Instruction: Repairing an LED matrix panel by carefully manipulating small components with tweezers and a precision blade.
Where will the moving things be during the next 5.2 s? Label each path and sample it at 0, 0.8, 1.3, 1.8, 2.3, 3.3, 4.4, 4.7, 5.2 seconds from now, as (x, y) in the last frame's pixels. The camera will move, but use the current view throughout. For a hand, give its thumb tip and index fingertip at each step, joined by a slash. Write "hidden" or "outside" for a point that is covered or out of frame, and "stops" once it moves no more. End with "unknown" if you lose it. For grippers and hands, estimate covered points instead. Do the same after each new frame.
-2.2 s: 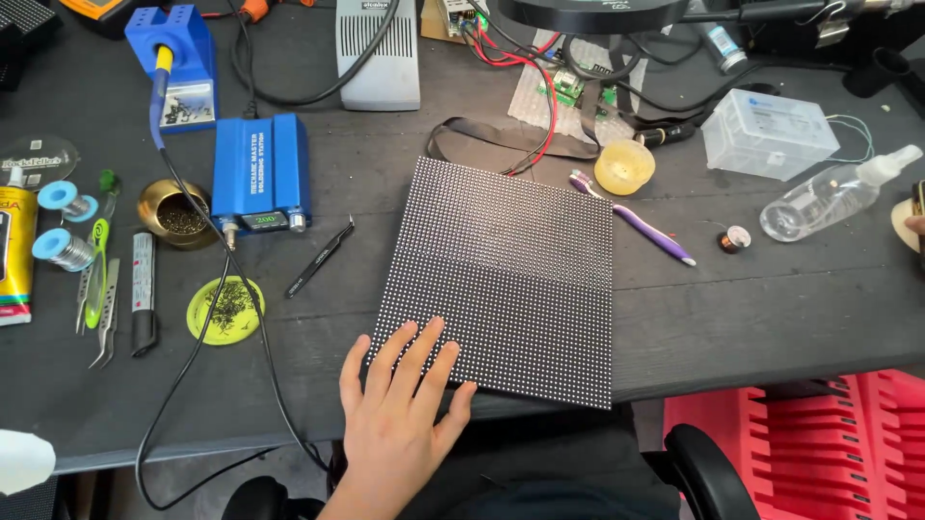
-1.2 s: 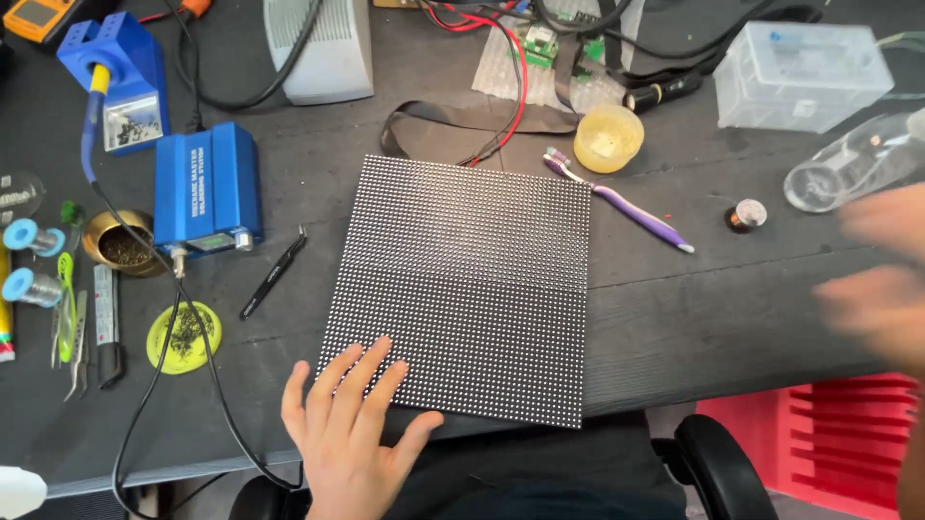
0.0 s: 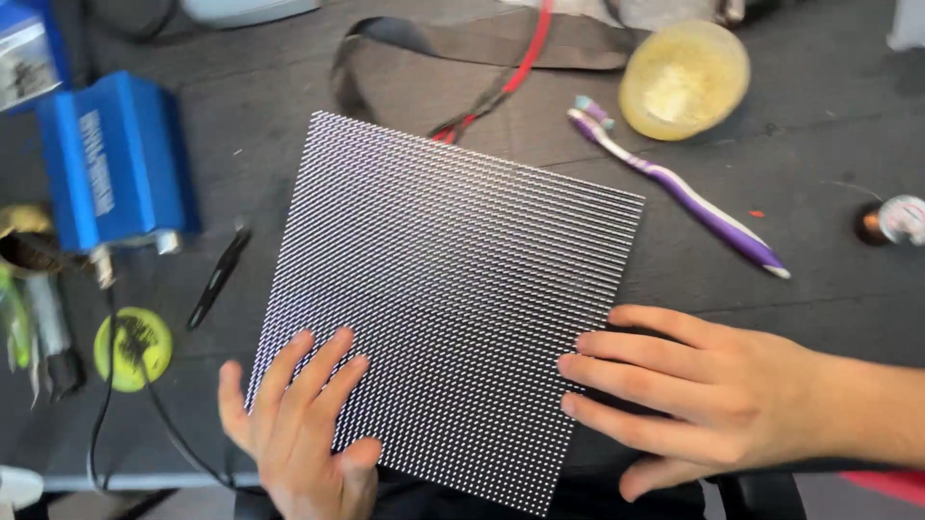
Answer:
LED matrix panel: (441, 303) (433, 280) stops
left hand: (369, 460)/(364, 361) (256, 504)/(274, 409) (52, 366)/(43, 350) (124, 309)/(61, 314) (123, 306)/(44, 297) outside (118, 302)/(54, 317) (81, 300)/(33, 315) (26, 281)/outside
right hand: (614, 498)/(573, 402) outside/(502, 517) outside/(510, 517) (566, 448)/(522, 471) (563, 432)/(527, 452) (585, 417)/(534, 407) (583, 415)/(540, 377) (578, 421)/(536, 421) (578, 426)/(536, 429)

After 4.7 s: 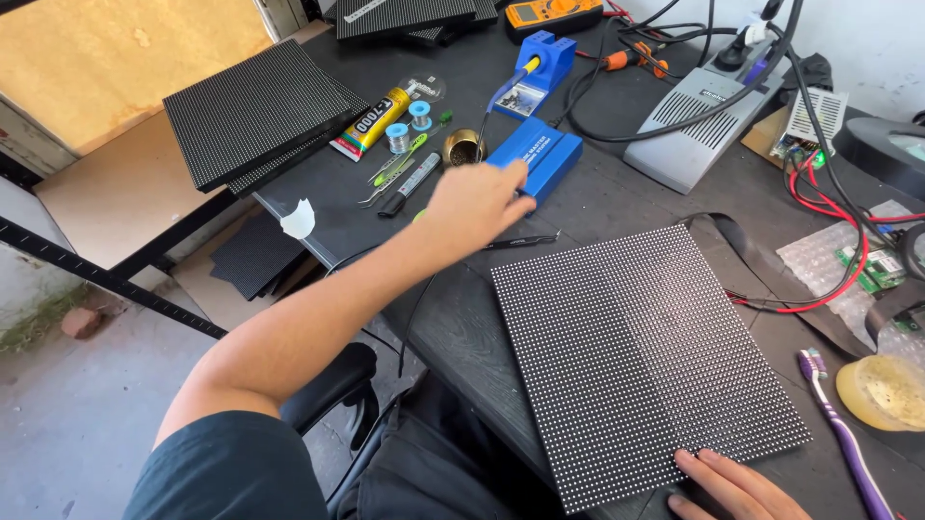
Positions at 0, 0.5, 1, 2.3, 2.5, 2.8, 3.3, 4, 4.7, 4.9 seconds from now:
blue soldering iron: (517, 78) (517, 78) (517, 78) (337, 141) (347, 144) (365, 153) (333, 137) (338, 134) (356, 144) (343, 144)
yellow-green lid with tiny screws: (430, 223) (430, 223) (430, 223) (430, 223) (430, 223) (430, 223) (424, 218) (605, 175) (618, 184) (618, 184)
left hand: (530, 200)/(510, 187) (528, 175)/(511, 162) (537, 207)/(520, 186) (348, 132)/(372, 127) (359, 130)/(382, 132) (375, 139)/(388, 143) (341, 122)/(364, 130) (349, 122)/(365, 128) (363, 133)/(377, 136) (356, 134)/(372, 134)
right hand: (709, 509)/(672, 486) (709, 510)/(669, 490) (719, 514)/(700, 464) unknown

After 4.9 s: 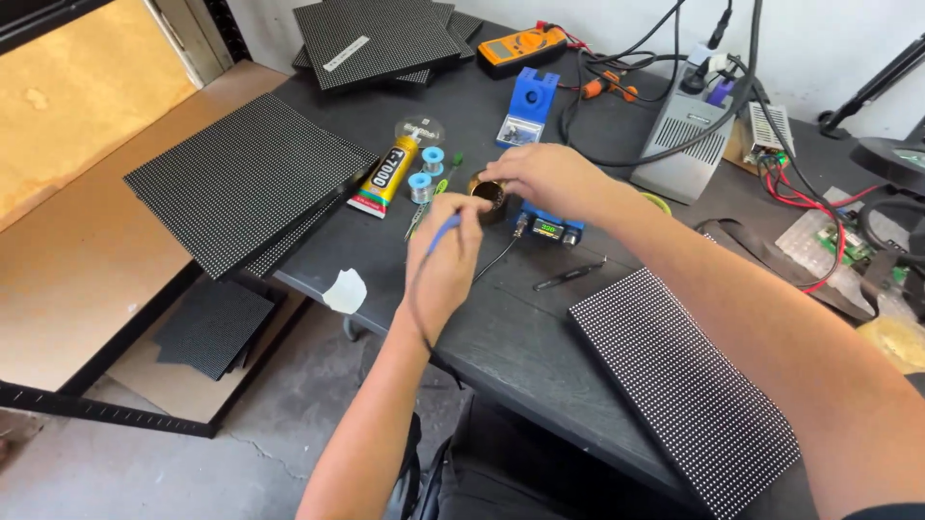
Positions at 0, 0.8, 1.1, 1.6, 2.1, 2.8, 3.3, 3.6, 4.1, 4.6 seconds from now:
LED matrix panel: (708, 361) (708, 361) (708, 361) (708, 361) (708, 361) (708, 361) (708, 361) (708, 361) (727, 359) (735, 352)
blue soldering iron: (451, 222) (447, 221) (462, 227) (453, 224) (425, 225) (506, 101) (520, 95) (513, 121) stops
black tweezers: (569, 274) (569, 274) (569, 274) (569, 274) (569, 274) (569, 274) (569, 274) (569, 274) (588, 269) (758, 304)
left hand: (470, 212)/(480, 208) (471, 214)/(482, 208) (478, 219)/(486, 210) (477, 218)/(487, 214) (430, 216)/(456, 215) (533, 95)/(542, 96) (551, 98)/(555, 88) (512, 113)/(542, 85) (616, 282)/(601, 277) (852, 317)/(856, 303)
right hand: (505, 187)/(481, 178) (531, 176)/(484, 180) (531, 177)/(483, 180) (530, 179)/(484, 180) (523, 181)/(484, 176) (771, 372)/(753, 348) (888, 517)/(884, 485) outside/(890, 492) (898, 455)/(902, 387) (886, 484)/(880, 441)

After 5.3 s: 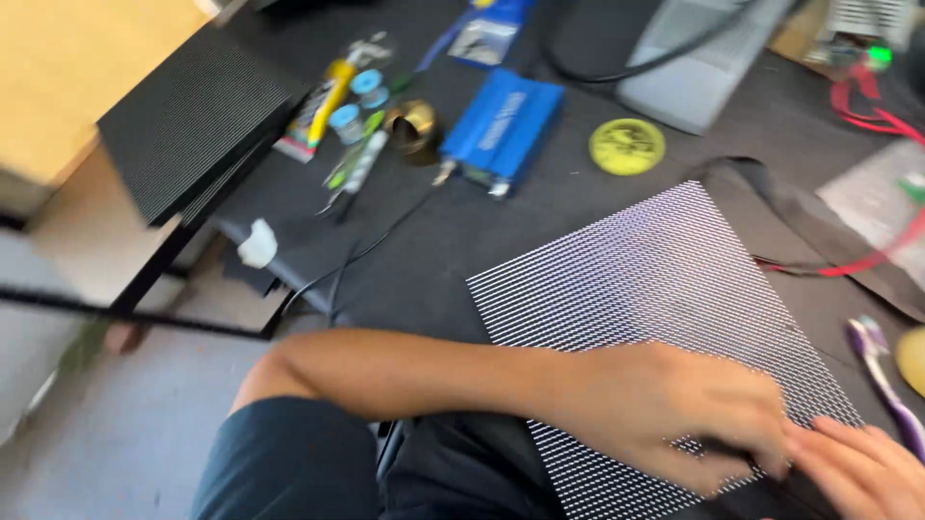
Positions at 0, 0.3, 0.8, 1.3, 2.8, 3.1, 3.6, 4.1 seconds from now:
black tweezers: (730, 452) (695, 487) (769, 477) hidden outside outside hidden hidden
silver curved tweezers: hidden (334, 191) (334, 191) hidden (754, 404) (840, 365) (822, 392) (793, 397)
left hand: (748, 469)/(775, 475) (723, 498)/(751, 497) (720, 498)/(771, 502) (311, 203)/(318, 204) (811, 427)/(806, 430) (884, 415)/(902, 404) (837, 411)/(859, 408) (799, 412)/(829, 415)
right hand: (763, 513)/(796, 440) (759, 469)/(760, 435) (781, 488)/(769, 470) (769, 490)/(741, 468) outside outside outside/(752, 507) outside/(732, 504)

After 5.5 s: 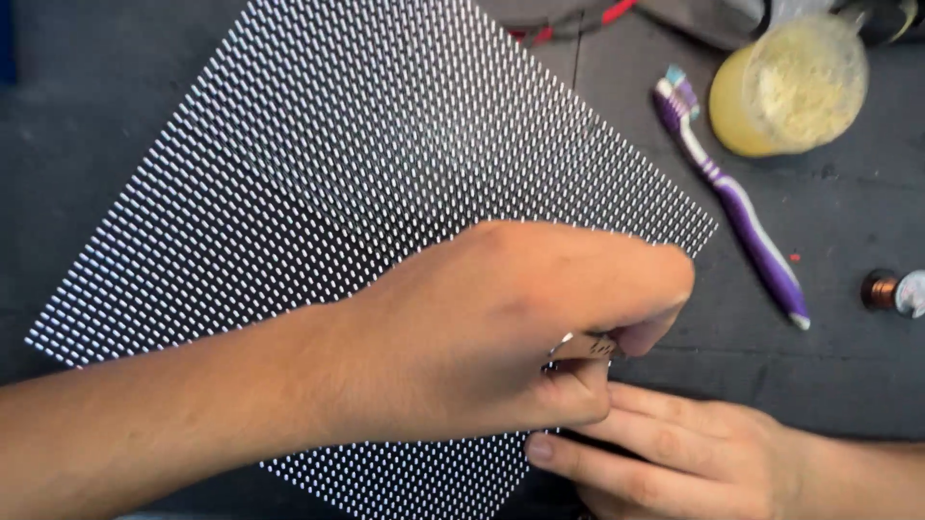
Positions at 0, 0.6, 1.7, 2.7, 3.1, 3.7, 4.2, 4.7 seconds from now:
silver curved tweezers: (582, 347) (589, 356) (588, 358) (589, 363) (588, 365) (588, 380) (587, 424) (596, 478)
left hand: (584, 353)/(600, 354) (593, 363)/(613, 360) (596, 362)/(608, 364) (593, 365)/(608, 369) (590, 372)/(610, 368) (594, 380)/(614, 377) (647, 372)/(633, 395) (721, 414)/(651, 415)
right hand: (585, 478)/(548, 451) (589, 479)/(550, 453) (588, 476)/(551, 452) (587, 478)/(551, 451) (589, 483)/(551, 454) (589, 481)/(551, 459) (603, 490)/(565, 466) (617, 489)/(575, 468)

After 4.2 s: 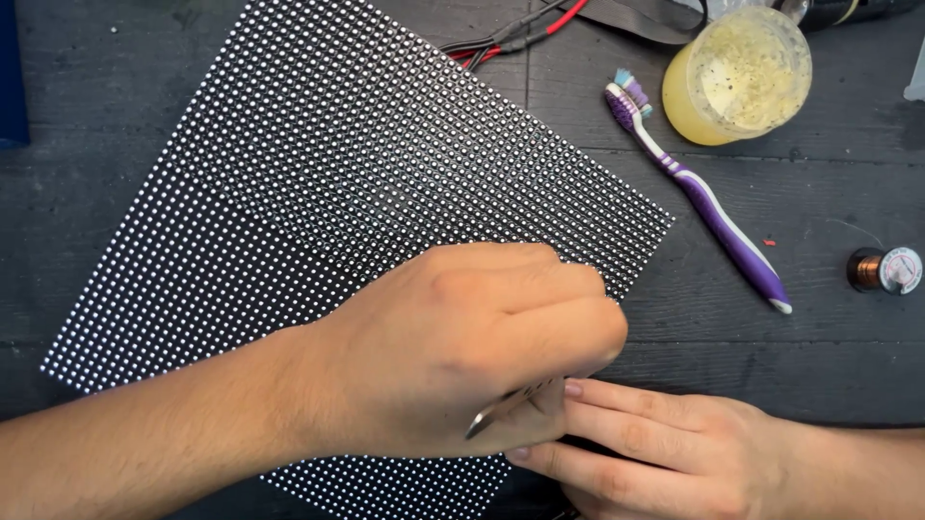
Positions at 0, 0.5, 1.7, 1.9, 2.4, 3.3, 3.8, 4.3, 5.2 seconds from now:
silver curved tweezers: (509, 403) (511, 450) (572, 432) (570, 431) (581, 430) (587, 436) (591, 440) (593, 444) (602, 451)
left hand: (566, 352)/(548, 373) (622, 384)/(571, 392) (629, 358)/(616, 364) (633, 364)/(614, 367) (634, 359)/(630, 364) (639, 365)/(646, 368) (642, 362)/(648, 368) (641, 359)/(649, 370) (656, 374)/(660, 383)
right hand: (569, 476)/(530, 454) (579, 473)/(537, 455) (601, 497)/(560, 445) (606, 507)/(564, 449) (610, 509)/(563, 452) (611, 506)/(569, 454) (612, 510)/(572, 453) (612, 508)/(573, 456) (618, 510)/(578, 461)

